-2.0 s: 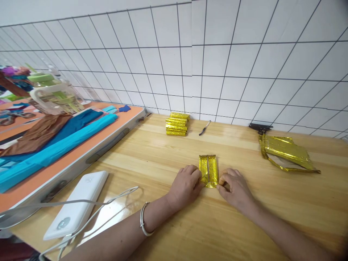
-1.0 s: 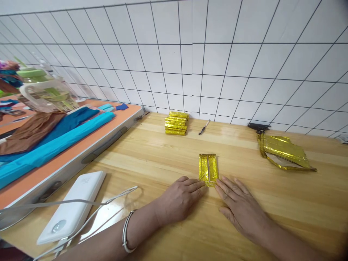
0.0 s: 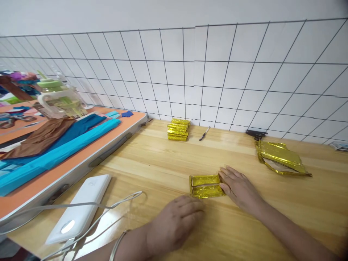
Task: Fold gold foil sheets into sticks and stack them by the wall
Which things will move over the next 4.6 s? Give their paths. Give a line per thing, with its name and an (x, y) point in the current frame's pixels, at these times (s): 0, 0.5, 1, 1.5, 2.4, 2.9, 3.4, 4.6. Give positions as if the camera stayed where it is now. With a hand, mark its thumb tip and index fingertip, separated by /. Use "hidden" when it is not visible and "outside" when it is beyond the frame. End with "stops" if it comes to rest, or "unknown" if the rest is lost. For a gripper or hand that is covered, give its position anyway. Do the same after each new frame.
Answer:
left hand: (195, 226)/(210, 217) (191, 202)/(201, 189) (191, 200)/(196, 193) (190, 200)/(196, 194) (190, 198)/(194, 197) (191, 195)/(193, 198) (190, 193)/(192, 196) (192, 193)/(190, 196)
right hand: (223, 184)/(219, 172) (221, 200)/(215, 179) (224, 200)/(218, 180) (224, 203)/(216, 185) (228, 201)/(221, 197) (227, 198)/(222, 196) (226, 194)/(223, 196) (223, 191)/(225, 195)

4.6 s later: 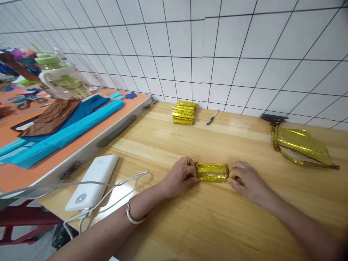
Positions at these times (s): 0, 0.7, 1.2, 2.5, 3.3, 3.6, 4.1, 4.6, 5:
left hand: (198, 178)/(195, 181) (195, 177)/(192, 177) (196, 177)/(195, 180) (198, 183)/(197, 184) (196, 174)/(198, 174) (196, 172)/(196, 171) stops
right hand: (231, 179)/(233, 182) (232, 178)/(235, 182) (232, 179)/(232, 179) (235, 185)/(228, 184) (231, 176)/(229, 179) (230, 174)/(231, 180) (230, 174)/(231, 179) (231, 176)/(232, 178) (231, 175)/(229, 176)

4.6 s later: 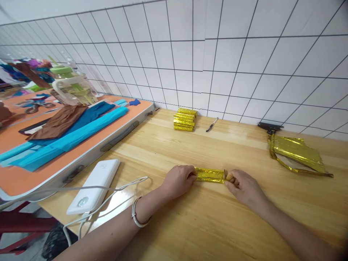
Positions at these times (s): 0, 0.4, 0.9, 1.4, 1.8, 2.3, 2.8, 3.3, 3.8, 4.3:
left hand: (193, 176)/(195, 178) (194, 176)/(195, 178) (194, 175)/(196, 176) (206, 192)/(207, 190) (203, 194)/(208, 188) (196, 197)/(204, 182) (196, 187)/(205, 179) (198, 191)/(203, 182) (200, 179)/(196, 181) (197, 176)/(195, 177)
right hand: (228, 182)/(230, 184) (229, 181)/(226, 182) (228, 181)/(227, 181) (225, 188)/(215, 181) (230, 192)/(218, 181) (235, 192)/(221, 181) (240, 193)/(223, 184) (234, 194)/(220, 182) (229, 185)/(225, 183) (227, 179)/(228, 182)

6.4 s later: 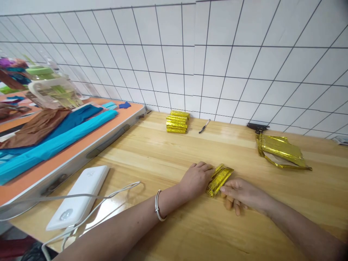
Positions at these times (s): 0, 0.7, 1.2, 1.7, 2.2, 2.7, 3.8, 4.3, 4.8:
gold foil sheet: (220, 180) (217, 175) (215, 173) (217, 171) stops
left hand: (213, 179)/(217, 173) (210, 166)/(210, 169) (201, 166)/(201, 167) (201, 170)/(202, 170) (199, 177)/(203, 172) (201, 177)/(203, 175) (201, 170)/(199, 168) (204, 173)/(204, 175) (205, 176)/(210, 174)
right hand: (220, 187)/(225, 198) (227, 168)/(223, 165) (229, 167)/(226, 168) (234, 169)/(225, 170) (234, 183)/(228, 173) (235, 181)/(230, 175) (231, 172)/(233, 177) (232, 173)/(227, 173) (232, 173)/(227, 174)

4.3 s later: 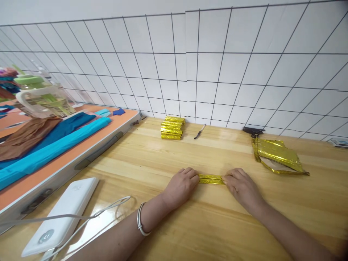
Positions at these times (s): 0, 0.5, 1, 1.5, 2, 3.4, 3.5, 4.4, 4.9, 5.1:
gold foil sheet: (210, 179) (211, 179) (212, 179) (208, 179) (207, 179) (207, 176) (207, 177) (210, 184) stops
left hand: (198, 182)/(198, 185) (199, 186)/(204, 183) (201, 188)/(206, 184) (210, 210)/(209, 182) (193, 194)/(201, 184) (196, 174)/(195, 174) (196, 174)/(195, 175) (204, 185)/(203, 187) (205, 190)/(205, 191) (205, 187)/(204, 190)
right hand: (228, 182)/(223, 181) (228, 182)/(223, 182) (228, 184)/(223, 182) (218, 190)/(210, 177) (222, 199)/(216, 180) (222, 176)/(222, 175) (222, 177)/(221, 176) (217, 186)/(218, 189) (215, 189)/(215, 195) (215, 187)/(217, 195)

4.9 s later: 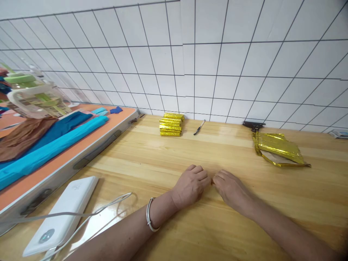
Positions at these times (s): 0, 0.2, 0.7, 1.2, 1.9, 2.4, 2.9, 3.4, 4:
gold foil sheet: (212, 181) (212, 181) (210, 177) (208, 173) (208, 172) (208, 176) (213, 179) (211, 177) (212, 182)
left hand: (206, 184)/(207, 186) (206, 182)/(205, 184) (199, 175)/(200, 177) (194, 172)/(195, 174) (191, 171)/(193, 174) (201, 175)/(198, 175) (207, 182)/(205, 186) (203, 179)/(201, 182) (202, 184)/(207, 184)
right hand: (216, 183)/(217, 189) (216, 182)/(219, 189) (223, 178)/(220, 183) (226, 178)/(220, 178) (227, 180)/(218, 172) (224, 183)/(216, 181) (220, 182)/(219, 189) (219, 180)/(219, 186) (218, 184)/(216, 188)

